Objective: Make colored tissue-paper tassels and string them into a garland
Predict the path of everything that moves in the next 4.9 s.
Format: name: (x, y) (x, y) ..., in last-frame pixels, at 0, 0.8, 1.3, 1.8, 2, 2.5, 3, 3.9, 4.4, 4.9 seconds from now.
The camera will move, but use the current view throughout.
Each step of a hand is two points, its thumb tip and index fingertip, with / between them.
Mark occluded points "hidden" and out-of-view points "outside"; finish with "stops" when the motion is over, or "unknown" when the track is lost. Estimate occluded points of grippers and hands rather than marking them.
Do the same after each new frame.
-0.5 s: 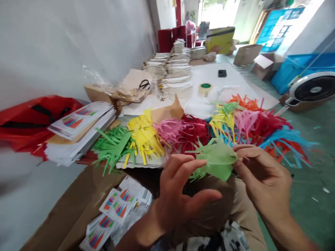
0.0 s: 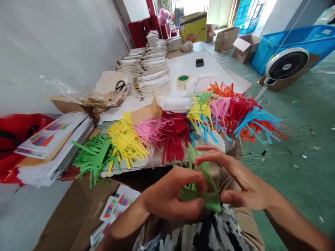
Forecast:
light green tissue-paper tassel: (202, 185) (207, 153) (206, 154) (204, 152) (204, 152) (204, 151) (212, 148) (208, 151) (207, 154) (205, 154)
left hand: (204, 201)/(200, 199) (208, 172)/(210, 151) (199, 162)/(204, 159) (195, 152)/(193, 157) (194, 152)/(191, 156) (194, 150)/(191, 150) (201, 157)/(210, 154) (208, 169)/(211, 157) (201, 163)/(205, 156) (197, 154)/(195, 157)
right hand: (216, 198)/(201, 163) (215, 146)/(213, 139) (221, 162)/(213, 157) (216, 150)/(221, 155) (215, 150)/(220, 155) (215, 150)/(220, 154) (246, 147)/(235, 138) (219, 163)/(212, 160) (216, 164)/(210, 158) (216, 156)/(216, 157)

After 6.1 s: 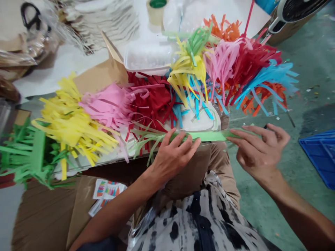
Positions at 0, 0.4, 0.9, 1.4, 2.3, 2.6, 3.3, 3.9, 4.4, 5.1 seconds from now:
light green tissue-paper tassel: (205, 137) (189, 137) (199, 141) (197, 140) (200, 139) (201, 143) (199, 142) (197, 146) (206, 153) (188, 141)
left hand: (190, 148)/(200, 141) (163, 141)/(173, 140) (194, 146)/(194, 144) (186, 139)/(181, 142) (186, 140)/(191, 134) (196, 151)/(201, 144) (188, 141)/(183, 143) (191, 152)/(198, 146) (206, 159)/(206, 157) (193, 157)/(185, 157)
right hand: (233, 144)/(222, 139) (210, 145)/(205, 140) (213, 145)/(209, 143) (210, 138)/(214, 138) (218, 147)/(209, 138) (212, 146)/(204, 142) (213, 140)/(212, 140) (206, 150)/(198, 148) (214, 149)/(214, 150) (201, 138)/(208, 141)

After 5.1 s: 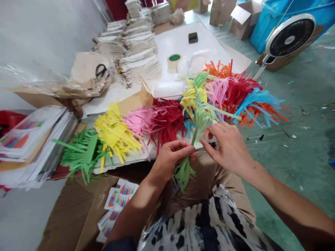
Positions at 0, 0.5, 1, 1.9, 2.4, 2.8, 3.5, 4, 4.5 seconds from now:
light green tissue-paper tassel: (194, 139) (189, 156) (192, 154) (171, 152) (172, 152) (171, 155) (176, 155) (180, 154) (186, 147)
left hand: (197, 147)/(192, 151) (197, 150)/(193, 154) (195, 141)/(189, 144) (156, 135)/(158, 136) (158, 139)/(159, 140) (173, 145)/(175, 147) (179, 150)/(174, 144) (182, 147)/(180, 145) (183, 144)/(182, 152)
right hand: (203, 139)/(208, 141) (198, 144)/(196, 144) (189, 134)/(188, 139) (169, 94)/(170, 92) (160, 124)/(155, 127) (177, 141)/(168, 143) (181, 144)/(183, 147) (187, 143)/(186, 146) (195, 130)/(196, 134)

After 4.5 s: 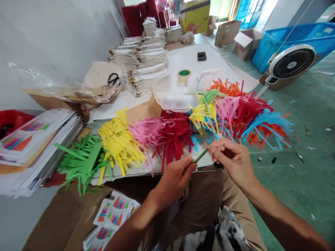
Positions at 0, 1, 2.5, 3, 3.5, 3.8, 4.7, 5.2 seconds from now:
light green tissue-paper tassel: (194, 164) (184, 107) stops
white garland string: hidden hidden (245, 231) (268, 223) outside outside outside (314, 176)
left hand: (195, 163)/(191, 172) outside/(120, 246) outside/(160, 236) outside outside outside (322, 178)/(295, 184) (329, 184)/(307, 191)
right hand: (209, 149)/(208, 153) outside unknown

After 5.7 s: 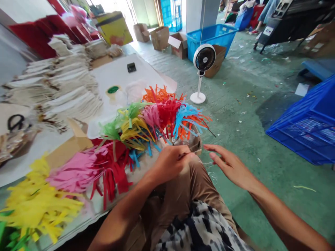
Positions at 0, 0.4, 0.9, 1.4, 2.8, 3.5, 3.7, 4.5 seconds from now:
white garland string: (196, 151) (199, 138) (191, 141) (176, 145) (170, 161) (166, 160) (177, 166) (170, 143)
orange tissue-paper tassel: hidden hidden (200, 122) (202, 137) (170, 174) (179, 169) (173, 167) (184, 175)
left hand: (192, 154)/(186, 163) (191, 137)/(188, 138) (187, 145)/(188, 143) (181, 147)/(182, 142) (160, 148)/(156, 149) (165, 145)/(164, 145) (168, 146)/(169, 145) (167, 137)/(166, 140)
right hand: (209, 154)/(203, 150) (201, 137)/(203, 144) (186, 127)/(187, 130) (184, 143)/(184, 147) (165, 153)/(164, 155) (170, 148)/(167, 147) (172, 147)/(169, 149) (174, 141)/(177, 141)

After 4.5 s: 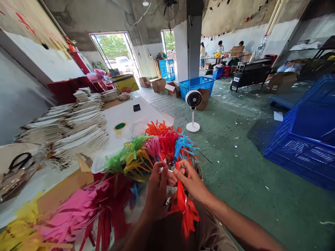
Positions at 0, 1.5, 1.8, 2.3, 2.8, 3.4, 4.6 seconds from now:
white garland string: (171, 172) (194, 173) (183, 179) (184, 177) (176, 199) (165, 193) (163, 192)
orange tissue-paper tassel: (185, 204) (178, 180) (175, 184) (172, 184) (163, 200) (151, 217) (151, 219)
blue tissue-paper tassel: hidden hidden hidden (180, 151) (170, 178) (161, 192) (160, 193)
left hand: (168, 165)/(167, 169) (164, 174)/(164, 175) (175, 161)/(176, 159) (167, 153)/(170, 151) (166, 174)/(166, 171) (158, 172)/(157, 171) (161, 172)/(157, 172)
right hand: (174, 169)/(177, 169) (199, 152)/(199, 156) (187, 156)/(187, 162) (191, 152)/(189, 156) (170, 177)/(169, 180) (162, 177)/(163, 182) (160, 177)/(162, 181)

